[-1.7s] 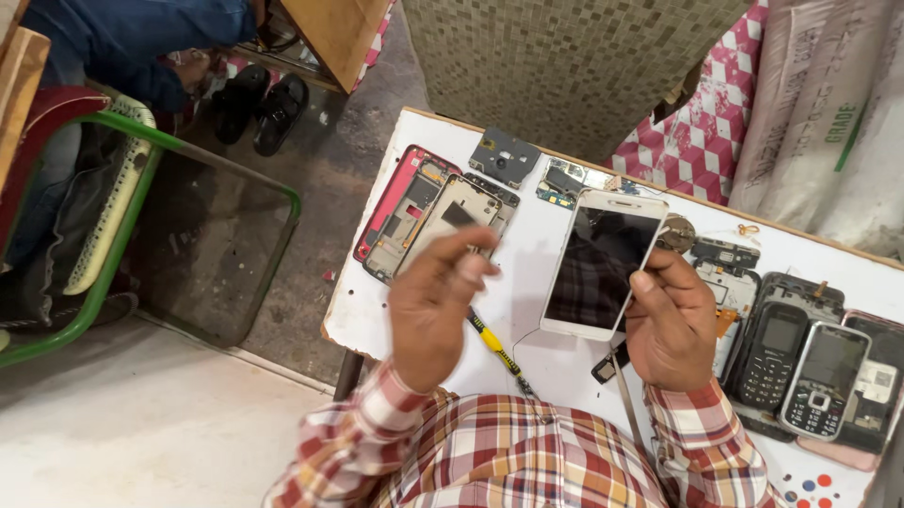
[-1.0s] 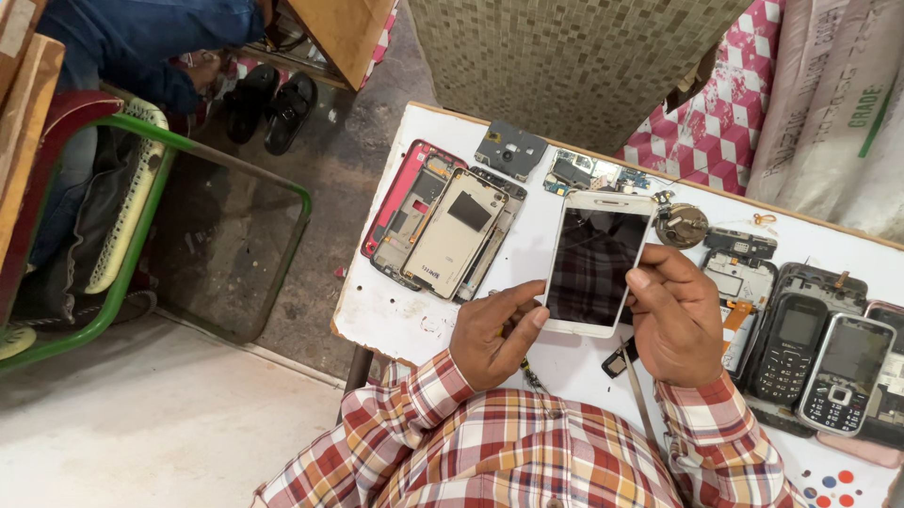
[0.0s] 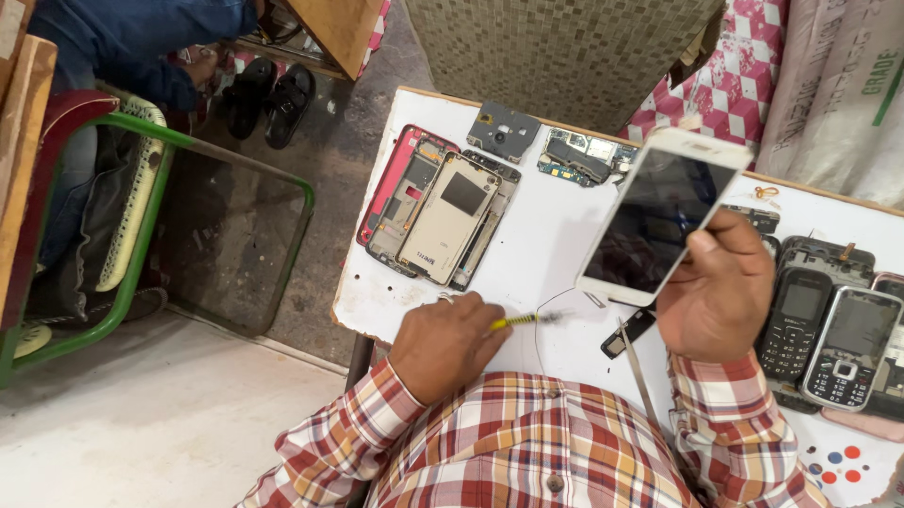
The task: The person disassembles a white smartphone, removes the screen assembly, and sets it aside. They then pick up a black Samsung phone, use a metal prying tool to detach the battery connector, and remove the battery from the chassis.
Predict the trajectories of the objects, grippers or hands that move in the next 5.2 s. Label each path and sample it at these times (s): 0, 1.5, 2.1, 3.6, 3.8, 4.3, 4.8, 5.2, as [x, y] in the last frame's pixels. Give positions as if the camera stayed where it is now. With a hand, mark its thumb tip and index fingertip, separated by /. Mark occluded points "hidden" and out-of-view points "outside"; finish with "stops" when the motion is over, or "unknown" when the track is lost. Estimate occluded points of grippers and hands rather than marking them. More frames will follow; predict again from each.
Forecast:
white smartphone screen assembly: [661, 219] [598, 238] [598, 234] [595, 233] [595, 233] [598, 233] [527, 246] [517, 229]
yellow and black screwdriver: [508, 322] [486, 254] stops
left hand: [507, 334]/[495, 321] [534, 290]/[561, 281] [534, 289]/[560, 281] [533, 287]/[560, 278] [533, 287]/[559, 278] [535, 288]/[561, 279] [567, 324]/[560, 274] [513, 267]/[551, 262]
right hand: [701, 244]/[687, 220] [641, 249]/[624, 227] [643, 245]/[628, 223] [641, 245]/[621, 220] [637, 245]/[620, 223] [640, 246]/[623, 222] [569, 306]/[558, 281] [592, 273]/[588, 251]

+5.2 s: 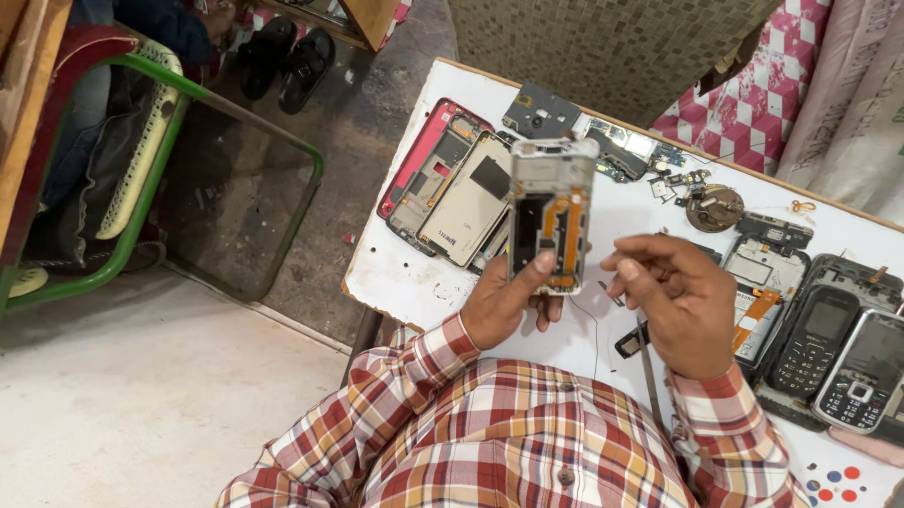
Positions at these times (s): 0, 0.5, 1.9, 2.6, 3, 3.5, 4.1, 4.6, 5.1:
white smartphone screen assembly: [551, 217] [542, 211] [596, 265] [579, 249] [582, 250] [584, 251] [581, 245] stops
left hand: [545, 255]/[579, 255] [543, 250]/[577, 246] [582, 323]/[583, 313] [573, 301]/[576, 300] [574, 301]/[574, 300] [580, 307]/[574, 309] [583, 317]/[576, 309] [582, 310]/[574, 306] [582, 309]/[572, 309]
right hand: [623, 270]/[620, 247] [643, 299]/[617, 285] [698, 231]/[701, 217] [698, 231]/[672, 208] [617, 268]/[611, 263] [624, 260]/[611, 266] [617, 275]/[610, 241] [623, 268]/[617, 233] [647, 258]/[645, 244]

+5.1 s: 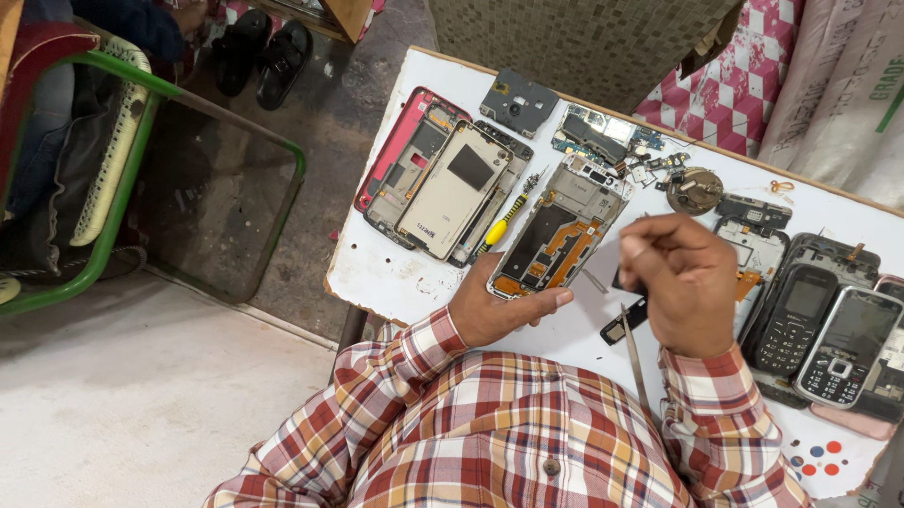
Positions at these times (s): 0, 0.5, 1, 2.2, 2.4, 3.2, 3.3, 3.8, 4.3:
white smartphone screen assembly: [559, 236] [561, 236] [563, 239] [565, 249] [570, 249] [570, 249] [569, 247] [577, 259] [574, 255]
left hand: [565, 298]/[556, 298] [567, 300]/[557, 298] [566, 302]/[559, 299] [556, 296]/[551, 298] [564, 312]/[556, 305] [559, 309]/[551, 301] [560, 307]/[552, 300] [563, 321]/[557, 308] [560, 313]/[556, 302]
right hand: [627, 245]/[625, 230] [603, 259]/[602, 244] [612, 253]/[613, 242] [653, 228]/[659, 216] [657, 228]/[670, 217] [689, 217]/[693, 214] [694, 218]/[699, 221] [673, 219]/[671, 219] [662, 234]/[646, 229]

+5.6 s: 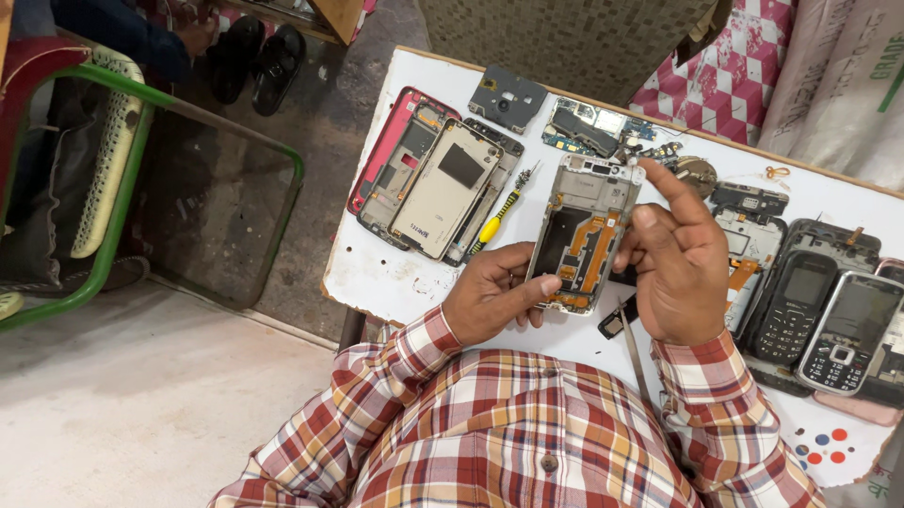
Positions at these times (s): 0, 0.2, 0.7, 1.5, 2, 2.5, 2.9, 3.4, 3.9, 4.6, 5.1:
white smartphone screen assembly: [583, 234] [575, 228] [588, 239] [597, 228] [585, 218] [585, 218] [482, 204] [447, 203] [382, 159] [405, 161] [396, 151]
left hand: [552, 284]/[564, 270] [554, 291]/[564, 265] [566, 314]/[577, 270] [563, 316]/[575, 251] [559, 305]/[566, 246] [562, 314]/[525, 205] [504, 261]/[443, 155] [457, 257]/[404, 166] [413, 208]/[336, 136] [426, 209]/[360, 143] [412, 205]/[361, 152]
right hand: [643, 212]/[641, 170] [626, 222]/[641, 163] [605, 240]/[620, 190] [627, 221]/[621, 199] [615, 230]/[607, 193] [601, 248]/[609, 204] [551, 302]/[547, 247] [537, 298]/[529, 260] [520, 309]/[516, 277] [520, 308]/[514, 285] [585, 357]/[588, 338]

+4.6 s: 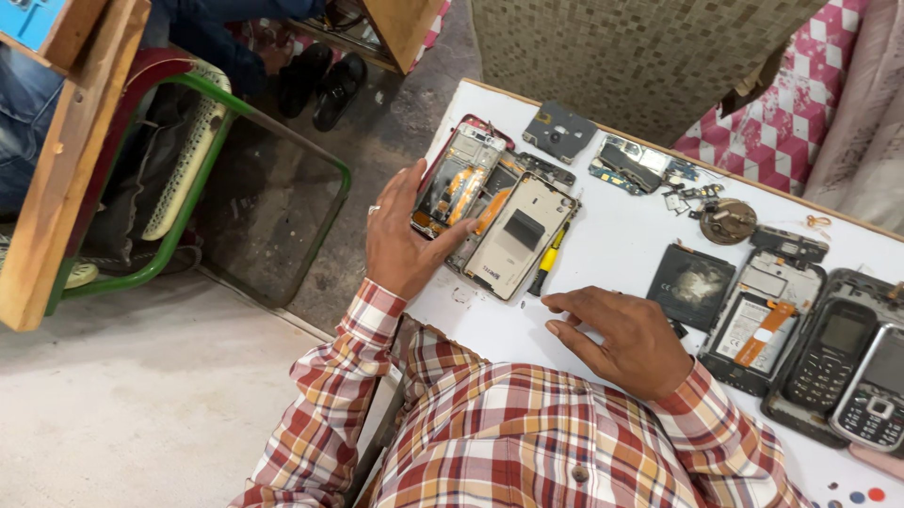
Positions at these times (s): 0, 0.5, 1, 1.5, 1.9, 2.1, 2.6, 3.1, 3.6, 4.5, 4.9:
flat black battery with white stain: [691, 286] [691, 286] [691, 286] [691, 286] [680, 289] [663, 293] [489, 248] [504, 256] [489, 245] stops
black Samsung keypad phone: [828, 358] [828, 358] [828, 358] [828, 358] [828, 358] [828, 358] [828, 358] [828, 358] [828, 358] [839, 343] [854, 347]
left hand: [472, 226]/[419, 160] [460, 221]/[419, 168] [500, 315]/[495, 279] [502, 321]/[497, 289] [511, 320]/[504, 285] [533, 328]/[528, 275] [487, 255]/[481, 228] [498, 297]/[483, 254] [491, 292]/[482, 264] [486, 291]/[473, 267] [486, 290]/[473, 265]
right hand: [555, 327]/[551, 305] [615, 382]/[619, 364] [790, 381]/[804, 375] [658, 312]/[692, 248] [676, 313]/[703, 264] [672, 298]/[692, 275] [579, 322]/[589, 275] [695, 385]/[704, 376] [831, 406]/[876, 398] [832, 381]/[857, 363] [833, 373]/[857, 369]

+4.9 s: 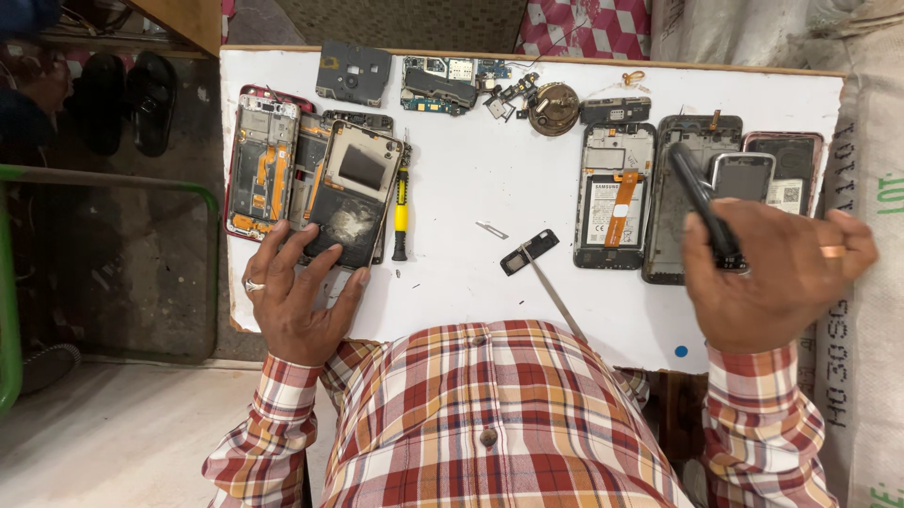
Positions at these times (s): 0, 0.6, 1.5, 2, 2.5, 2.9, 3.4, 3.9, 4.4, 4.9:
black Samsung keypad phone: [703, 206] [681, 184] [699, 192] [698, 187] [711, 197] [706, 204] [689, 206] stops
black Samsung chassis with battery and orange ribbon: [616, 196] [616, 196] [615, 199] [597, 210] [408, 231] [406, 234] [467, 224] [480, 238] [481, 241] [444, 232]
left hand: [363, 274]/[337, 255] [362, 276]/[337, 257] [607, 182]/[578, 161] [573, 181]/[569, 184] [405, 177]/[473, 164] [402, 175]/[473, 167] [433, 191]/[452, 180] [454, 222]/[483, 196] [438, 218]/[469, 196] [383, 195]/[402, 171]
right hand: [703, 234]/[721, 222] [669, 201]/[672, 194] [662, 213]/[678, 203] [658, 213]/[677, 202] [675, 223]/[702, 199] [675, 228]/[705, 205] [535, 274]/[557, 230] [509, 271]/[507, 248] [524, 278]/[541, 239] [578, 254]/[582, 244]

